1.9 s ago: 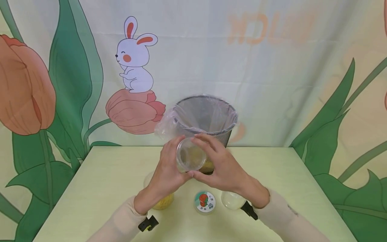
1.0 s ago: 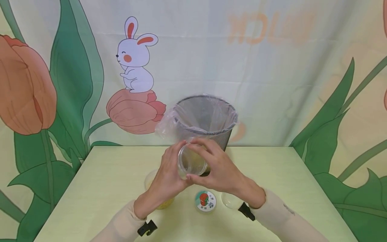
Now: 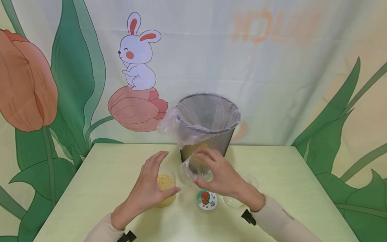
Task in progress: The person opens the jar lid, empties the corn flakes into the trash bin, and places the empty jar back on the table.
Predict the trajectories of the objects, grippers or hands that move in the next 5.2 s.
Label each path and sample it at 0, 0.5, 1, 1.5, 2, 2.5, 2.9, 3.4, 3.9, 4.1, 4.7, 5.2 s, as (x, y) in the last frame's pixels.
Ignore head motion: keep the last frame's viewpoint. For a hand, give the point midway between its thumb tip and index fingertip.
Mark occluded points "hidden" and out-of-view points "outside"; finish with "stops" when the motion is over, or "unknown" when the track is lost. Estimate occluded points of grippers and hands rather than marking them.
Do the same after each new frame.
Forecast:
small empty clear jar: (196, 170) (194, 179) (190, 188) (189, 190) (190, 190) (189, 189) (190, 189) (190, 189) (191, 188) (191, 187) (196, 196) (196, 196)
left hand: (172, 165) (163, 168) (157, 170) (155, 174) (155, 175) (155, 177) (155, 178) (157, 179) (158, 179) (159, 178) (160, 177) (156, 173)
right hand: (190, 163) (187, 172) (183, 178) (182, 181) (181, 181) (181, 179) (182, 179) (182, 179) (182, 179) (182, 179) (183, 177) (184, 174)

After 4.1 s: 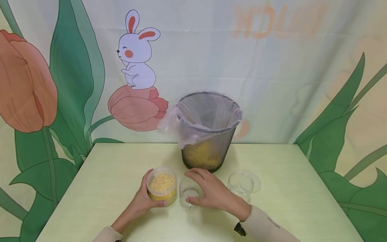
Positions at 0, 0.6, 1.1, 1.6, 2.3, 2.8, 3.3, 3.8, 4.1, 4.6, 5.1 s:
small empty clear jar: (191, 192) (195, 201) stops
clear jar of corn flakes: (162, 187) (162, 186) (157, 183) (157, 176) (169, 170) (182, 170) (190, 173) (192, 174) (191, 174) (192, 175) (193, 179)
clear plastic jar lid: (161, 182) (161, 181) (157, 176) (157, 170) (169, 167) (183, 167) (194, 171) (196, 172) (196, 172) (197, 173) (198, 177)
left hand: (160, 178) (161, 177) (157, 173) (158, 167) (168, 163) (179, 164) (188, 166) (189, 167) (189, 167) (189, 167) (190, 171)
right hand: (183, 179) (184, 176) (185, 174) (187, 170) (189, 165) (186, 164) (185, 163) (185, 165) (186, 165) (186, 168) (186, 175)

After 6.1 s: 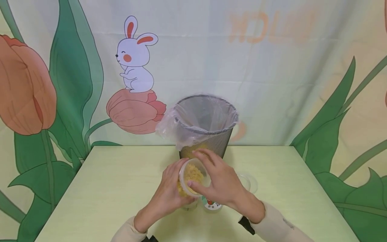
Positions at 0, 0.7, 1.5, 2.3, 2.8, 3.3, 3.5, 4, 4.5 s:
right hand: (187, 162) (184, 167) (188, 180) (184, 165) (183, 168) (183, 172) (183, 174) (186, 180) (191, 180)

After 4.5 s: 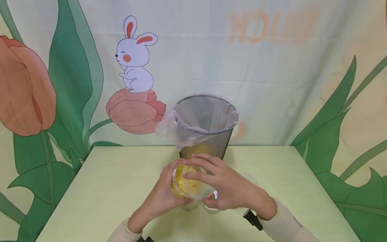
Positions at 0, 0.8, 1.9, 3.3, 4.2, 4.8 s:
clear jar of corn flakes: (184, 179) (166, 168) (147, 162) (138, 163) stops
clear plastic jar lid: (198, 182) (199, 182) (178, 204) (160, 220) stops
left hand: (185, 173) (165, 163) (148, 156) (140, 158) stops
right hand: (191, 181) (186, 178) (166, 196) (151, 213) (148, 213) (145, 209)

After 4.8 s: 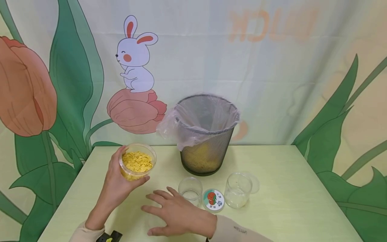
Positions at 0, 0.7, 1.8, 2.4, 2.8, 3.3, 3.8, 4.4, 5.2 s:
clear jar of corn flakes: (137, 162) (140, 161) (146, 151) (151, 140) (155, 134) (156, 126) (159, 122) (163, 118) (172, 103)
left hand: (139, 157) (142, 156) (147, 147) (152, 138) (154, 134) (156, 127) (159, 123) (162, 118) (171, 105)
right hand: (146, 209) (159, 197) (189, 156) (209, 129) (221, 110) (221, 105) (223, 107) stops

